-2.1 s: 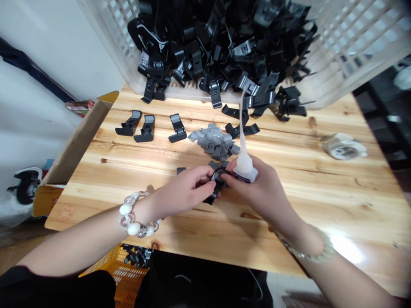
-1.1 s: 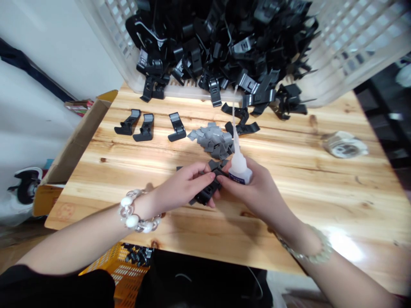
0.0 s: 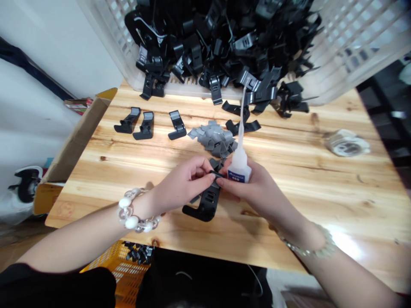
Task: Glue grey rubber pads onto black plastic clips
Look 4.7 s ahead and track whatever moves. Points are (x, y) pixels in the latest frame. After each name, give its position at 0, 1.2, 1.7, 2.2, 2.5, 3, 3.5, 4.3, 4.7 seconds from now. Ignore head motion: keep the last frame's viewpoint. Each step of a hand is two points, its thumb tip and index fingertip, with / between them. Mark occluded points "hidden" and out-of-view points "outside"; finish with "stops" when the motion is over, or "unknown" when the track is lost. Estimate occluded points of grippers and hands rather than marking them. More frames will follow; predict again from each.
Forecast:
white glue bottle with long nozzle: (240, 164) (243, 163) (237, 163) (293, 135) (289, 136) (281, 137) (268, 148) (261, 154) (267, 151)
black plastic clip: (207, 198) (209, 196) (207, 187) (156, 130) (162, 124) stops
left hand: (219, 177)/(209, 180) (219, 179)/(216, 177) (216, 174)/(209, 172) (155, 119)/(156, 114) (153, 110)/(156, 102) (209, 147)/(207, 142) (235, 166)/(225, 161) (224, 168)/(224, 164) (234, 174)/(232, 162)
right hand: (214, 184)/(225, 173) (218, 179)/(230, 172) (215, 181)/(225, 171) (266, 140)/(274, 138) (263, 142)/(273, 142) (257, 146)/(268, 142) (243, 165)/(248, 160) (237, 177)/(244, 167) (240, 171)/(247, 162)

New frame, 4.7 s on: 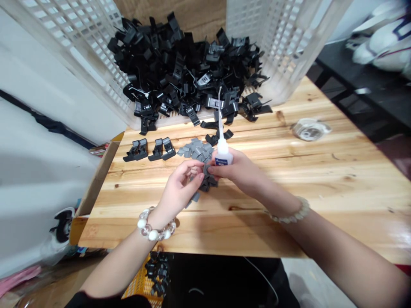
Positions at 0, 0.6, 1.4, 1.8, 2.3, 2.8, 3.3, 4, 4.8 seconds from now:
white glue bottle with long nozzle: (223, 153) (221, 156) (255, 132) (251, 135) (226, 150) (228, 150) (224, 153) (218, 156) (231, 136)
black plastic clip: (219, 137) (219, 137) (223, 135) (207, 144) (204, 161) (206, 162) (208, 167) (203, 168) (198, 164)
grey rubber pad: (206, 169) (206, 173) (239, 142) (231, 141) (206, 163) (206, 167) (205, 170) (201, 171) (197, 166)
left hand: (205, 175)/(204, 166) (205, 178)/(206, 169) (218, 141)/(217, 134) (213, 156)/(200, 156) (208, 177)/(205, 176) (208, 179)/(209, 176) (213, 186)/(210, 185) unknown
right hand: (207, 171)/(213, 164) (204, 175)/(211, 167) (239, 143)/(246, 137) (233, 142)/(240, 138) (205, 167)/(214, 155) (206, 171)/(215, 156) (204, 171)/(216, 160) (203, 171)/(209, 158) (232, 129)/(228, 139)

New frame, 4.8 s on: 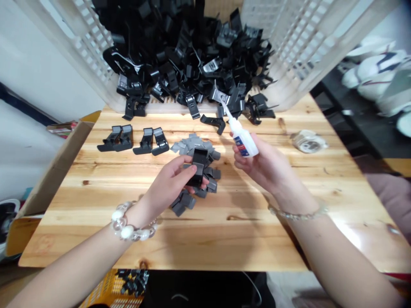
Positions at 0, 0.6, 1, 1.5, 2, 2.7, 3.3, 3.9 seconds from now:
white glue bottle with long nozzle: (243, 139) (240, 139) (256, 136) (268, 144) (265, 154) (261, 154) (263, 158) (259, 165)
black plastic clip: (198, 166) (195, 164) (183, 155) (187, 163) (188, 167) stops
grey rubber pad: (198, 169) (195, 166) (184, 155) (188, 162) (190, 166) stops
left hand: (200, 165)/(198, 167) (198, 162)/(195, 165) (187, 153)/(186, 160) (188, 161)/(189, 166) (189, 165)/(192, 169) (190, 165)/(193, 168) (192, 166)/(193, 171) (190, 167)/(192, 172)
right hand: (247, 132)/(238, 141) (242, 140)/(236, 143) (256, 130)/(260, 140) (259, 144)/(270, 148) (246, 157)/(258, 158) (243, 158)/(255, 159) (242, 161)/(258, 162) (239, 168)/(255, 168)

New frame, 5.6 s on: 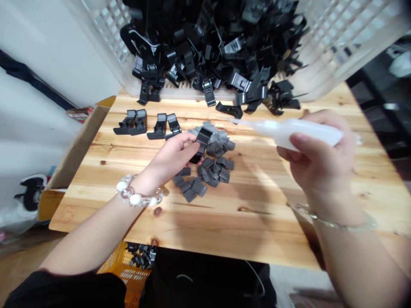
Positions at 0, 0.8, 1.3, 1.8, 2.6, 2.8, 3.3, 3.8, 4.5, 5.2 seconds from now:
white glue bottle with long nozzle: hidden (249, 151) (252, 143) (255, 145) (253, 148) (254, 148) (262, 142) (243, 159) (257, 151) (252, 157)
black plastic clip: (200, 145) (215, 157) (215, 158) (203, 144) (194, 136) (194, 135) (203, 145) (219, 163) (223, 168) (223, 168)
grey rubber pad: (201, 146) (215, 160) (215, 160) (204, 145) (195, 135) (195, 134) (205, 146) (219, 164) (226, 158) (225, 159)
left hand: (202, 144)/(203, 148) (218, 155)/(214, 155) (218, 155)/(217, 156) (204, 142)/(201, 149) (194, 133)/(192, 138) (194, 133)/(190, 138) (203, 142)/(201, 145) (221, 161)/(218, 161) (224, 169)/(221, 167) (225, 170)/(222, 168)

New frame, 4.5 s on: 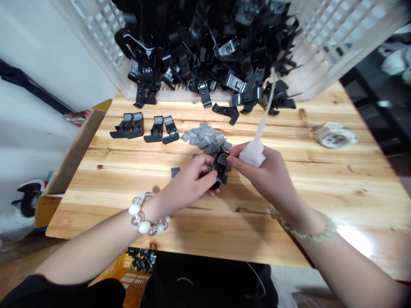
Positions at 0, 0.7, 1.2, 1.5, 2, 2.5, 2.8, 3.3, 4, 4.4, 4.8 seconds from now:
white glue bottle with long nozzle: (253, 152) (248, 158) (242, 160) (244, 157) (249, 151) (248, 151) (250, 150) (249, 150) (244, 158) (238, 161) (240, 161)
black plastic clip: (220, 169) (220, 170) (220, 171) (220, 171) (220, 173) (221, 173) (221, 173) (221, 174) (214, 187) (212, 192) (210, 193)
left hand: (221, 171)/(218, 168) (222, 172)/(219, 169) (223, 174)/(218, 170) (222, 174)/(219, 170) (221, 175)/(220, 173) (221, 178)/(220, 174) (221, 178)/(220, 175) (221, 177)/(220, 174) (221, 172)/(214, 178) (217, 175)/(215, 172) (218, 176)/(215, 171)
right hand: (228, 158)/(233, 159) (228, 161)/(232, 160) (227, 162)/(229, 159) (226, 161)/(230, 158) (223, 163)/(233, 159) (223, 164)/(233, 160) (224, 164)/(234, 160) (224, 166)/(235, 160) (221, 174)/(230, 167) (217, 177)/(225, 170) (223, 176)/(224, 168)

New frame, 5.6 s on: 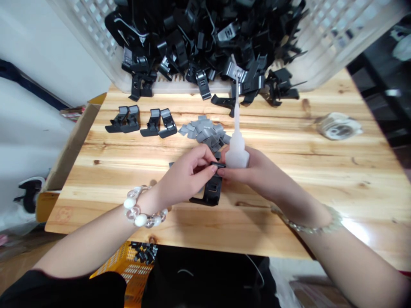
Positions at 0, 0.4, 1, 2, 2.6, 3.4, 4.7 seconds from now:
white glue bottle with long nozzle: (237, 151) (239, 151) (240, 151) (241, 152) (245, 150) (238, 149) (260, 131)
black plastic clip: (212, 186) (213, 183) (213, 183) (212, 184) (212, 185) (213, 180) (98, 153)
left hand: (220, 168)/(214, 168) (219, 166)/(213, 167) (217, 166)/(214, 167) (217, 166)/(214, 166) (218, 167)/(214, 166) (216, 161)/(213, 161) (203, 96)/(201, 84)
right hand: (218, 170)/(223, 162) (217, 169)/(225, 161) (217, 169)/(225, 161) (219, 168)/(225, 161) (219, 167)/(230, 160) (215, 165)/(226, 159) (236, 143)/(246, 141)

